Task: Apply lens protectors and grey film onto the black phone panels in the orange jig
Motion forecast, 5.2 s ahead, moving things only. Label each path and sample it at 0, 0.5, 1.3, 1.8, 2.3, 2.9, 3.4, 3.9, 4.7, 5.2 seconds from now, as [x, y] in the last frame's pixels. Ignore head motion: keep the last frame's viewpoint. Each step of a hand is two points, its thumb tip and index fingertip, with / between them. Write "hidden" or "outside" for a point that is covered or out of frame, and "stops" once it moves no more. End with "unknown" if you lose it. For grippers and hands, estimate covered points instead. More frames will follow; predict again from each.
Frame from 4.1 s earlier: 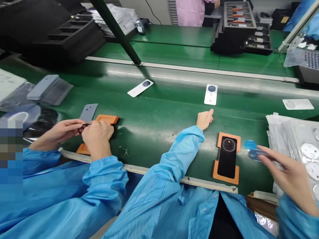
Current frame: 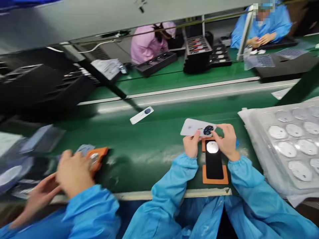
white phone back panel with grey inner side: [199, 128] [203, 134] [209, 133] [190, 136] [214, 156] [214, 158] [214, 158] [213, 159] [214, 159] [215, 156]
round blue backing film: [208, 130] [211, 130] [215, 129] [232, 143] hidden hidden hidden hidden hidden hidden
left hand: [199, 130]/[200, 131] [201, 137]/[208, 134] [206, 136]/[210, 132] [188, 139]/[192, 134] [207, 160]/[215, 154] [206, 157]/[211, 151] [206, 157]/[211, 151] [206, 157]/[209, 151] [205, 153]/[207, 146] [211, 154]/[206, 138]
right hand: [211, 132]/[210, 131] [211, 134]/[209, 134] [215, 133]/[214, 135] [238, 145]/[239, 148] [224, 159]/[215, 153] [219, 158]/[212, 147] [223, 160]/[211, 148] [223, 160]/[211, 148] [216, 154]/[209, 147] [217, 153]/[209, 148]

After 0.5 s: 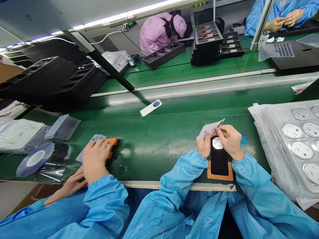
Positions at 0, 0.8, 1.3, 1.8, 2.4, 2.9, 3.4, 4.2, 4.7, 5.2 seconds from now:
white phone back panel with grey inner side: [210, 129] [217, 128] [197, 130] [221, 152] [220, 154] [221, 154] [220, 154] [221, 155] [222, 151] [223, 150]
round blue backing film: [219, 125] [223, 125] [240, 140] hidden hidden hidden hidden hidden hidden hidden
left hand: [208, 132]/[215, 129] [214, 131]/[218, 127] [195, 134]/[199, 128] [214, 155]/[222, 149] [213, 152]/[217, 147] [212, 152]/[218, 146] [212, 152]/[216, 147] [211, 148]/[213, 141] [218, 150]/[213, 133] [219, 149]/[215, 133]
right hand: [219, 129]/[217, 130] [223, 129]/[222, 131] [247, 142]/[248, 146] [232, 155]/[222, 149] [226, 154]/[219, 143] [230, 157]/[218, 144] [230, 156]/[218, 144] [223, 150]/[216, 142] [224, 149]/[216, 143] [226, 145]/[215, 140]

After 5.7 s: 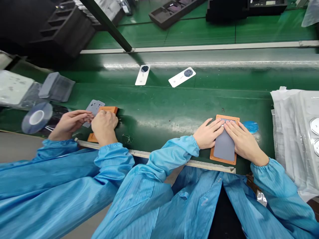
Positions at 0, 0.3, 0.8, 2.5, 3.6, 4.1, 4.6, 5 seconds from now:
white phone back panel with grey inner side: [225, 140] [226, 140] [230, 134] [265, 139] [273, 77] stops
white phone back panel with grey inner side: [182, 77] [182, 77] [182, 77] [182, 77] [206, 75] [209, 77] [201, 73] [191, 68]
round blue backing film: [188, 72] [188, 72] [188, 72] [188, 72] [211, 72] [215, 73] [210, 70] [205, 66]
left hand: [217, 137]/[226, 128] [217, 132]/[224, 128] [220, 129]/[224, 119] [233, 140]/[231, 126] [207, 85]/[202, 72] [205, 84]/[197, 75] unknown
right hand: [232, 138]/[223, 124] [231, 137]/[224, 125] [234, 131]/[223, 123] [261, 144]/[260, 136] [252, 97]/[249, 103] outside [307, 129]/outside [315, 128]/outside

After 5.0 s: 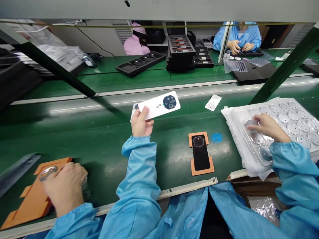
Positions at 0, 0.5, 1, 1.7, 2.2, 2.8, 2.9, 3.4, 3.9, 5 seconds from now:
white phone back panel with grey inner side: [159, 106] [169, 128] [165, 130] [173, 132] [186, 135] [188, 135] [188, 135] [192, 135] [184, 132] [202, 152]
round camera lens protector: [252, 124] [204, 144] [200, 141] [197, 141] [199, 142] [199, 142] [199, 142] [199, 142] [199, 142] hidden
round blue backing film: [169, 102] [174, 128] [173, 133] [182, 137] hidden hidden hidden [196, 131] [215, 138] hidden
left hand: [148, 106]/[145, 109] [161, 127]/[164, 123] [172, 129]/[171, 128] [183, 131]/[181, 133] [187, 136]/[193, 132] [189, 137]/[193, 132] [189, 137]/[194, 132] [193, 137]/[196, 134] [184, 136]/[186, 131] [194, 150]/[198, 145]
right hand: [248, 127]/[254, 125] [202, 143]/[205, 142] [199, 137]/[207, 141] [194, 143]/[196, 144] [193, 134]/[193, 136] [195, 135]/[194, 137] [195, 134]/[194, 136] [199, 133]/[198, 135] [221, 137]/[223, 140] [205, 150]/[199, 142]

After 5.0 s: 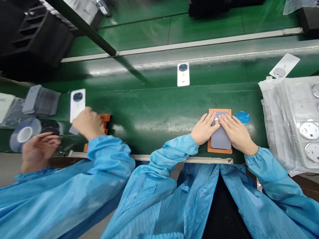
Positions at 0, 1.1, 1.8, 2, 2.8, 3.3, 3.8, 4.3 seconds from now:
white phone back panel with grey inner side: [221, 131] [222, 140] [252, 136] [264, 64] [271, 55] stops
white phone back panel with grey inner side: [183, 74] [183, 74] [183, 74] [183, 74] [201, 71] [191, 97] [186, 122] [210, 128]
round camera lens protector: hidden hidden hidden hidden outside [316, 105] [221, 130] hidden
round blue backing film: [183, 67] [183, 67] [183, 67] [183, 67] [199, 63] [199, 100] [195, 125] [220, 133]
left hand: [213, 128]/[218, 123] [210, 151]/[219, 139] [228, 133]/[224, 132] [219, 95]/[214, 86] [208, 81]/[196, 69] [182, 86]/[183, 89] [183, 115]/[184, 115] [212, 129]/[207, 119]
right hand: [225, 130]/[219, 120] [232, 151]/[222, 138] [229, 131]/[234, 130] [231, 82]/[234, 82] outside [309, 107]/[313, 103] [225, 138]/[218, 133] [223, 138]/[219, 134]

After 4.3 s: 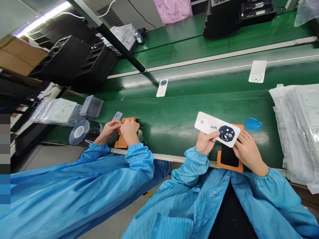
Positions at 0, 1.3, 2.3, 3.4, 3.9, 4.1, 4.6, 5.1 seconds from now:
white phone back panel with grey inner side: [217, 129] [228, 129] [228, 132] [231, 130] [232, 129] [212, 119] [233, 143] [231, 143]
round blue backing film: [226, 133] [240, 129] hidden hidden [243, 126] [253, 124] hidden hidden
left hand: [221, 132]/[217, 123] [223, 129]/[229, 128] [230, 135]/[235, 130] [232, 135]/[236, 129] [229, 130]/[232, 126] [208, 119]/[209, 117] [225, 147]/[235, 141] [224, 143]/[229, 138]
right hand: [232, 143]/[228, 138] [236, 134]/[236, 133] [239, 133]/[237, 132] [240, 132]/[236, 132] [243, 130]/[242, 133] [257, 127]/[259, 131] [244, 147]/[235, 141] [242, 146]/[232, 138]

